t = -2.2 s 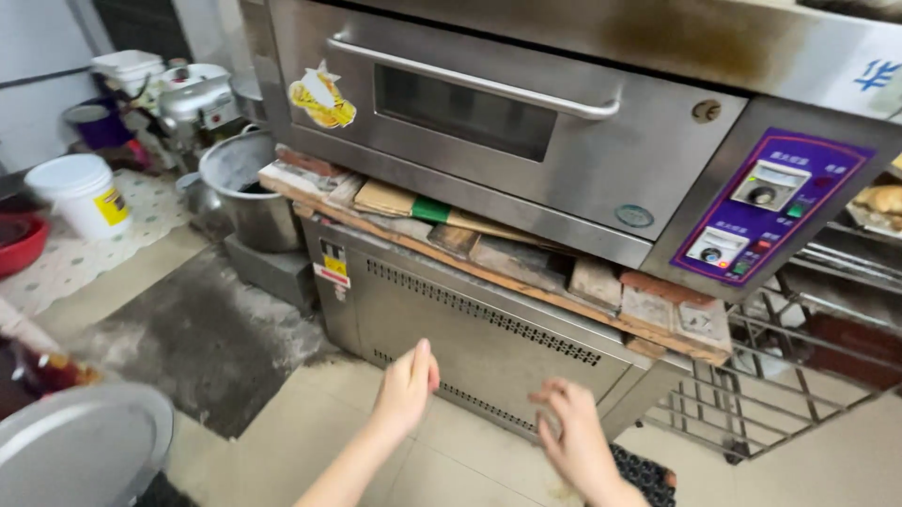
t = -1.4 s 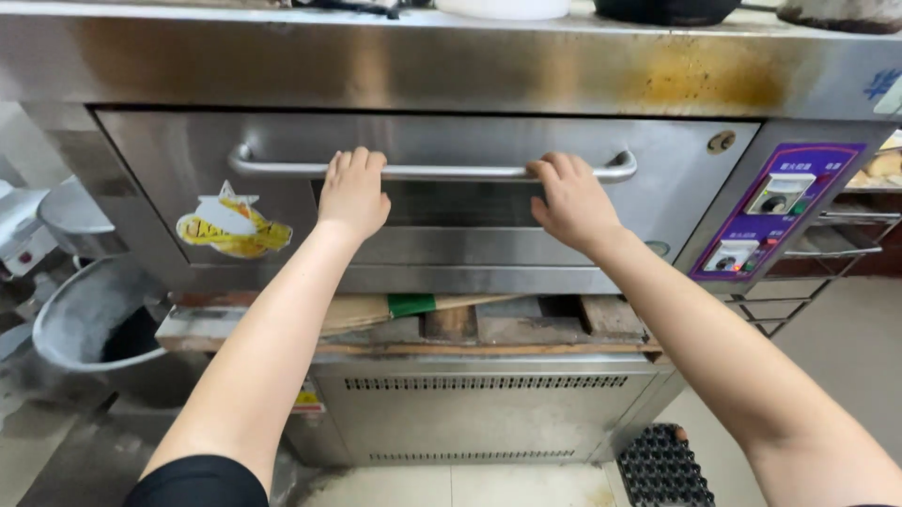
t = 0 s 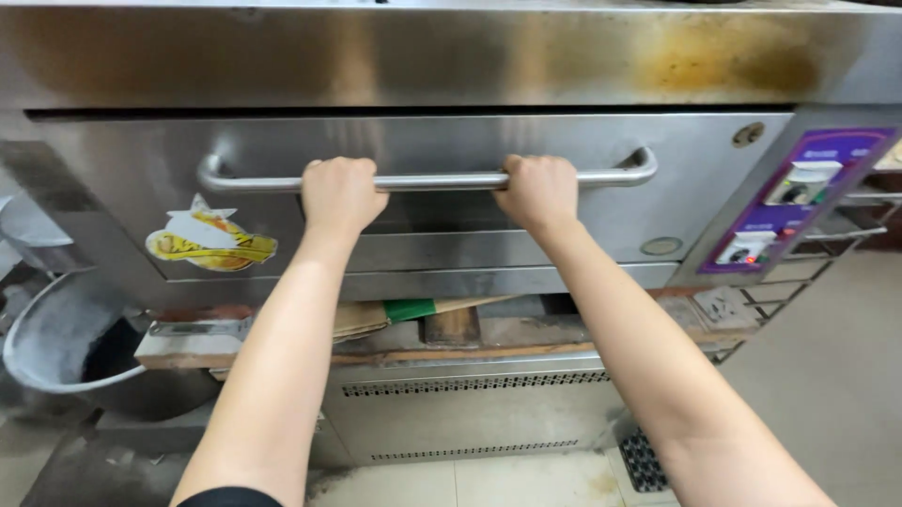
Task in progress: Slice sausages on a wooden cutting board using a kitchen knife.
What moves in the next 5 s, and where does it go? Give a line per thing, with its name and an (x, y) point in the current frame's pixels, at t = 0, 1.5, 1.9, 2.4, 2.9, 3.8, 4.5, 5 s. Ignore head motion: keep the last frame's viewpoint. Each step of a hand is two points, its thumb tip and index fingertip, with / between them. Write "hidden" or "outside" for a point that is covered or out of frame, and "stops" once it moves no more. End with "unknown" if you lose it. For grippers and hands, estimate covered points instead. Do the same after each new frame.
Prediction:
stainless steel oven door: (440, 201) (749, 207) hidden hidden hidden hidden hidden hidden
left hand: (373, 187)/(367, 187) outside outside unknown
right hand: (500, 183)/(508, 175) outside outside unknown

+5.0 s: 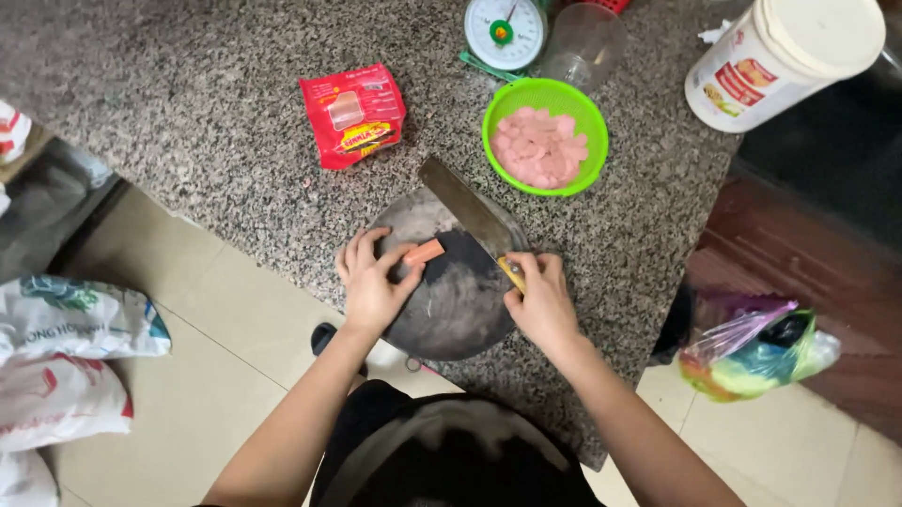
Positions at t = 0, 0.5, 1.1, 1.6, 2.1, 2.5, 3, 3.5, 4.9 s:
kitchen knife with wooden handle: (478, 225) (475, 225) (450, 243) (455, 249) (458, 250) (457, 249) (451, 239) (443, 229) (457, 251)
piece of pink sausage: (423, 252) (440, 240) (443, 241) (447, 239) (448, 240) (445, 239) hidden hidden (445, 238)
left hand: (418, 271)/(409, 250) (440, 257)/(437, 235) (444, 244)/(444, 238) (447, 247)/(451, 241) (450, 242)/(451, 238) (448, 244)/(451, 238) (446, 247)/(444, 242) (444, 247)/(446, 240) (454, 237)/(440, 241)
right hand: (511, 294)/(512, 252) (500, 286)/(516, 263) (482, 296)/(484, 265) (502, 312)/(498, 274) (503, 314)/(500, 275) (503, 312)/(498, 279) (496, 302)/(493, 268) (485, 286)/(481, 257) (502, 311)/(498, 275)

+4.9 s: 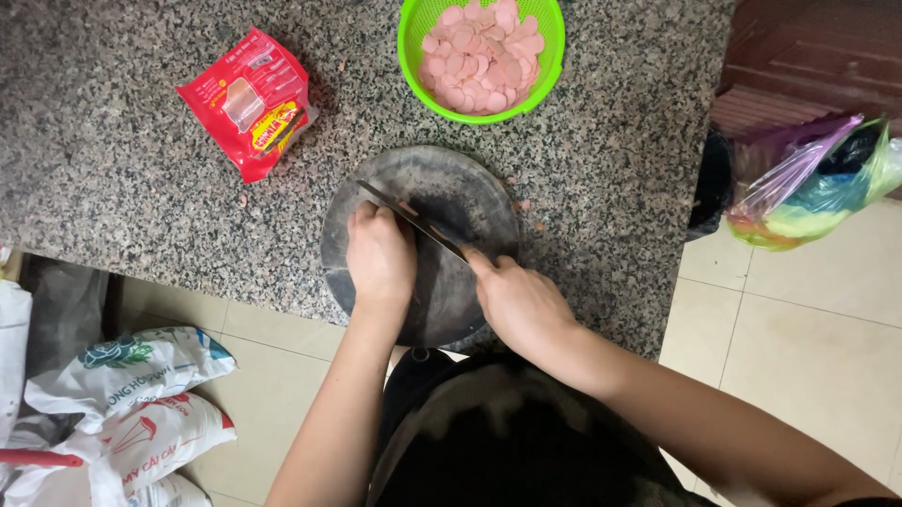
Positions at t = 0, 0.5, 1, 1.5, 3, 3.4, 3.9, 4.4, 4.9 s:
kitchen knife with wooden handle: (419, 225) (404, 210) (380, 190) (412, 219) (405, 214) (417, 228) (411, 221) (384, 199) (418, 221)
right hand: (484, 283)/(469, 242) (468, 267)/(455, 231) (440, 243)/(427, 211) (473, 274)/(461, 236) (463, 262)/(446, 229) (481, 284)/(463, 247) (476, 279)/(459, 242) (444, 251)/(431, 218) (478, 280)/(459, 245)

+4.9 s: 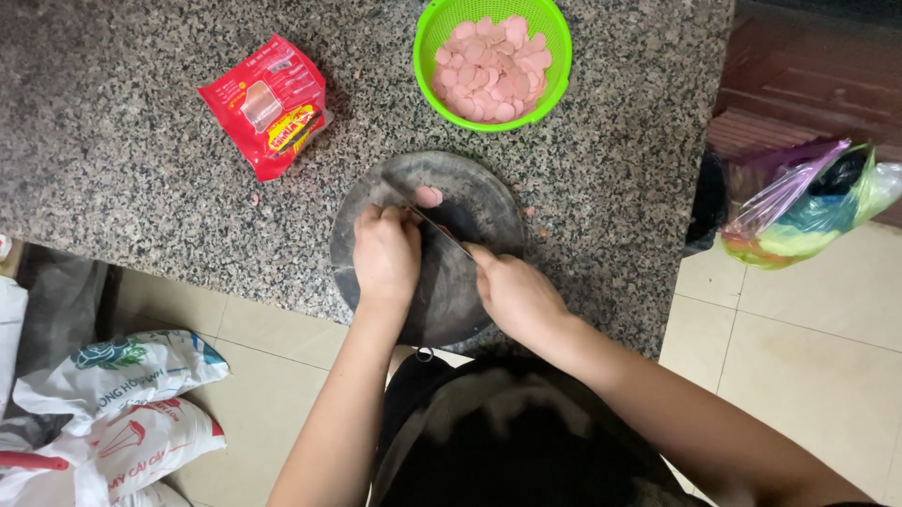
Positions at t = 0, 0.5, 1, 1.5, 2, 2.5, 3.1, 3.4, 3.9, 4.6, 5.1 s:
kitchen knife with wooden handle: (428, 221) (428, 228) (414, 214) (395, 200) (424, 229) (423, 223) (398, 202) (389, 197) (430, 227) (426, 227) (410, 213)
right hand: (486, 279)/(467, 245) (492, 288)/(475, 250) (473, 269)/(455, 237) (452, 254)/(438, 222) (489, 287)/(475, 249) (487, 282)/(471, 247) (458, 255)/(442, 225) (448, 250)/(432, 217) (490, 282)/(476, 248) (490, 282)/(475, 249) (465, 262)/(449, 233)

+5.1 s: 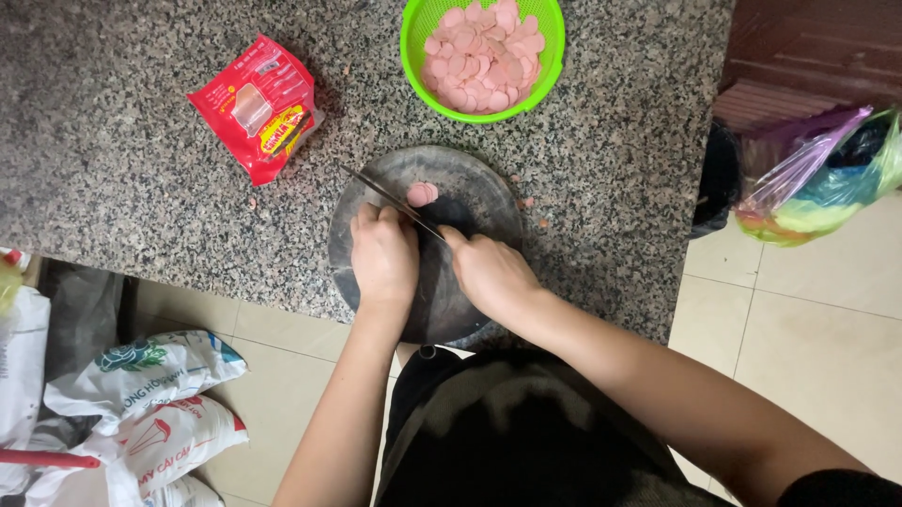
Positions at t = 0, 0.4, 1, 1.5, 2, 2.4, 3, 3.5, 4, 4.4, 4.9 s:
kitchen knife with wooden handle: (406, 210) (390, 199) (420, 228) (422, 225) (406, 211) (399, 207) (420, 225) (423, 226) (407, 213) (399, 205) (423, 223)
left hand: (406, 224)/(401, 219) (403, 223)/(400, 222) (409, 212)/(396, 219) (406, 216)/(396, 222) (405, 223)/(398, 222) (403, 222)/(402, 217) (409, 212)/(397, 221) (409, 214)/(396, 216) (407, 219)/(398, 223) (406, 220)/(402, 222) (394, 245)/(385, 228)
right hand: (463, 257)/(447, 229) (453, 249)/(436, 220) (488, 287)/(471, 249) (488, 279)/(474, 245) (464, 258)/(447, 227) (458, 256)/(442, 225) (487, 278)/(470, 242) (489, 280)/(475, 247) (471, 265)/(453, 233) (456, 253)/(441, 224) (480, 270)/(468, 236)

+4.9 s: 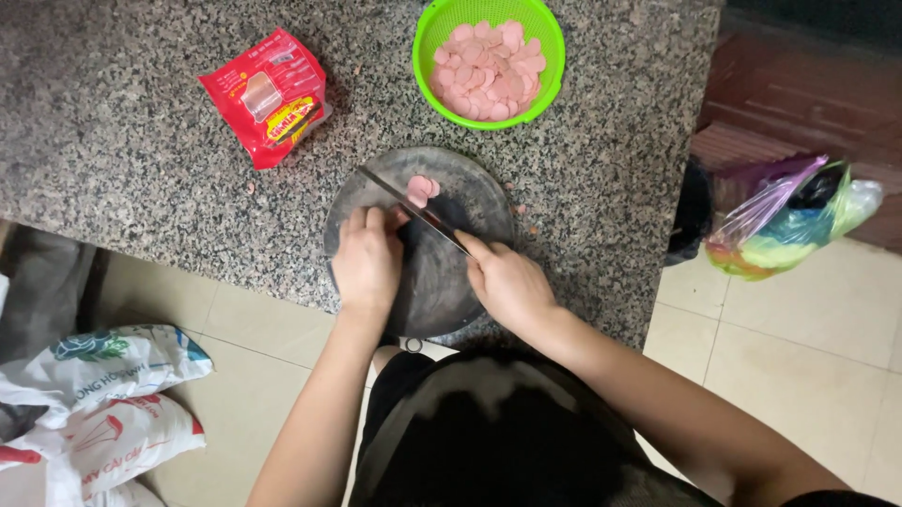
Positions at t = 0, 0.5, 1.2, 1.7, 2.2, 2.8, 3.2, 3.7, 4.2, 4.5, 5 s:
kitchen knife with wooden handle: (420, 215) (437, 245) (476, 180) (479, 177) (479, 180) (478, 180) (477, 178) (489, 206) (488, 210) (471, 197) (409, 212)
piece of pink sausage: (399, 215) hidden hidden hidden (383, 225) (377, 227) (392, 225) (397, 219) stops
small bunch of sausage slices: (421, 189) (421, 189) (428, 185) (426, 189) outside hidden hidden hidden hidden hidden hidden
left hand: (389, 236)/(383, 218) (419, 228)/(397, 222) (427, 189)/(418, 166) (419, 187)/(422, 192) outside (365, 210)/(355, 197) (388, 241)/(381, 222) (396, 240)/(385, 216) (403, 220)/(396, 216) (399, 220)/(400, 214) (396, 218)/(398, 211)
right hand: (471, 264)/(462, 232) (463, 277)/(462, 236) (511, 226)/(522, 228) (510, 227)/(522, 218) (504, 229)/(518, 218) (505, 228)/(520, 214) (506, 230)/(521, 218) (503, 239)/(521, 216) (502, 238)/(519, 229) (493, 234)/(499, 222) (457, 263)/(454, 233)

